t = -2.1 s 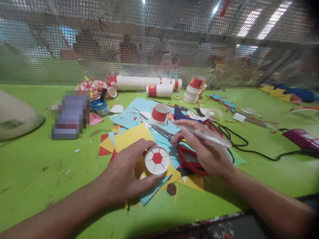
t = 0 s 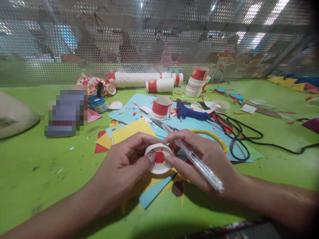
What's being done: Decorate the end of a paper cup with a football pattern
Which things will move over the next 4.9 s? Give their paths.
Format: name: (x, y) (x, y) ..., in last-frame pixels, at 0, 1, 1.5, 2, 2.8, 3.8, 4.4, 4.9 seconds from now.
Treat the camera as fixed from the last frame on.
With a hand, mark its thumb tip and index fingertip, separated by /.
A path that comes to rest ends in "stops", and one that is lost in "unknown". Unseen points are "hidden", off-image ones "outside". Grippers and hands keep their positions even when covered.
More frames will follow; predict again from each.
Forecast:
paper cup end with football pattern: (159, 159) (158, 159) (159, 157) (164, 153) (160, 155) (157, 154) (154, 149) (154, 147)
clear plastic pen: (194, 159) (197, 157) (198, 156) (212, 145) (193, 114) (182, 127) (182, 142) (173, 142)
right hand: (168, 159)/(165, 146) (170, 159)/(164, 148) (166, 164)/(167, 145) (174, 156)/(176, 138) (190, 116)/(185, 105) (184, 128)/(175, 119) (185, 138)/(170, 140) (189, 130)/(175, 126)

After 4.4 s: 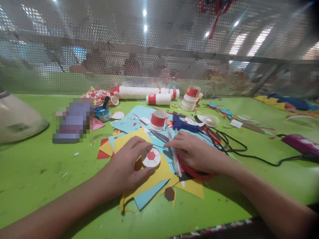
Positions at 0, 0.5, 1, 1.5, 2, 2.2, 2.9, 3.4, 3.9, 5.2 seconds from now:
clear plastic pen: (174, 151) (167, 153) stops
left hand: (152, 166)/(153, 150) (152, 164)/(151, 144) (153, 165)/(152, 149) (152, 166)/(152, 150) (152, 170)/(152, 154) (151, 170)/(152, 155) (152, 170)/(154, 159) (152, 171)/(153, 158) (153, 169)/(154, 155) (154, 174)/(154, 156)
right hand: (178, 148)/(165, 149) (181, 142)/(170, 137) (167, 156)/(176, 158) (167, 154)/(175, 160) (171, 151)/(179, 158) (171, 150)/(179, 157) (168, 153)/(174, 159) (167, 149)/(175, 158) (170, 145)/(175, 153) (166, 154)/(162, 151)

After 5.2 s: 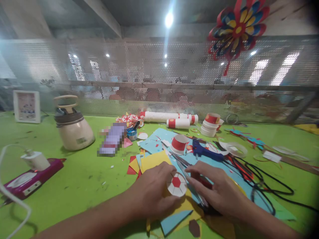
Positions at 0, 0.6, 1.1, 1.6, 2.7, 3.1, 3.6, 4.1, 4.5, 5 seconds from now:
paper cup end with football pattern: (176, 184) (183, 185) (183, 183) (182, 182) (182, 183) (181, 182) (180, 186) (179, 185) (178, 181) (177, 176)
left hand: (179, 198)/(178, 179) (184, 202)/(187, 173) (184, 199)/(188, 171) (181, 195)/(186, 174) (181, 196)/(188, 173) (181, 195)/(186, 172) (183, 199)/(183, 175) (185, 199)/(182, 176) (179, 195)/(182, 170) (177, 189)/(178, 166)
right hand: (190, 178)/(186, 175) (188, 183)/(182, 170) (188, 182)/(182, 170) (187, 184)/(183, 169) (189, 178)/(188, 185) (189, 174)/(190, 183) (198, 166)/(194, 163) (200, 158)/(195, 154) stops

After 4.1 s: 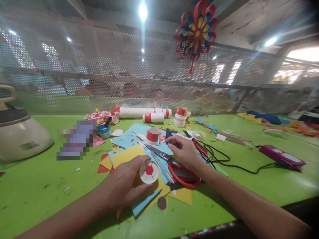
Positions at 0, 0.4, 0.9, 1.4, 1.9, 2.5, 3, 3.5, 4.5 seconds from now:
paper cup end with football pattern: (149, 171) (147, 168) (147, 164) (146, 164) (145, 164) (151, 159) (147, 161) (149, 161) (149, 158)
left hand: (153, 181)/(152, 163) (148, 180)/(151, 158) (147, 175)/(148, 155) (147, 175)/(147, 153) (146, 173)/(147, 154) (150, 168)/(152, 148) (147, 166)/(148, 151) (148, 168)/(151, 151) (148, 169)/(151, 151)
right hand: (169, 145)/(165, 142) (168, 145)/(166, 145) (170, 144)/(166, 144) (169, 145)/(166, 145) (170, 146)/(165, 146) (173, 147)/(166, 140) (171, 148)/(164, 142) (156, 151)/(148, 147) (153, 154)/(151, 147)

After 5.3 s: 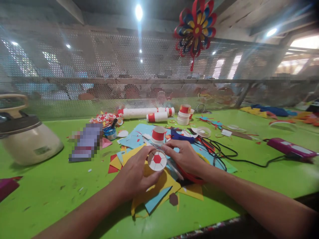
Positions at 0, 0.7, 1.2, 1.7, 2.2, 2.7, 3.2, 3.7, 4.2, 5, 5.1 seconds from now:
paper cup end with football pattern: (157, 160) (150, 154) (153, 161) (156, 164) stops
left hand: (158, 170)/(159, 153) (153, 158)/(151, 146) (153, 166)/(151, 153) (158, 169)/(155, 156) (162, 167)/(159, 153) (162, 169)/(162, 157) (159, 169)/(159, 156) (158, 167)/(159, 151) stops
right hand: (162, 147)/(161, 153) (193, 118)/(205, 95) (166, 149)/(161, 149) (162, 157)/(161, 158) (160, 156)/(159, 156) (161, 155)/(159, 157) (163, 153)/(162, 158) (159, 154)/(161, 158) (161, 150)/(165, 159) (173, 136)/(175, 143) (175, 133)/(179, 142)

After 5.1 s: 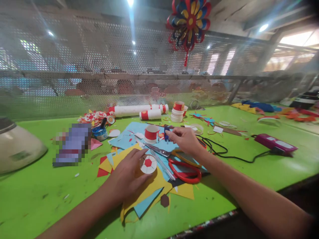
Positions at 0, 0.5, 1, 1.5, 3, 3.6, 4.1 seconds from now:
paper cup end with football pattern: (148, 164) (148, 168) (148, 169) (148, 170) (150, 171) (151, 174) (150, 170)
scissors with red and yellow handles: (169, 155) (169, 155) (169, 155) (169, 155) (169, 154) (166, 146) (165, 146)
left hand: (149, 170)/(149, 152) (153, 180)/(148, 164) (153, 179)/(149, 158) (150, 178)/(149, 172) (152, 178)/(152, 172) (149, 182)/(150, 174) (153, 176)/(151, 165)
right hand: (167, 132)/(171, 142) (172, 124)/(174, 127) (173, 137)/(171, 139) (165, 131)/(161, 127) (188, 165)/(175, 153) (181, 153)/(174, 148) (169, 152)/(165, 154)

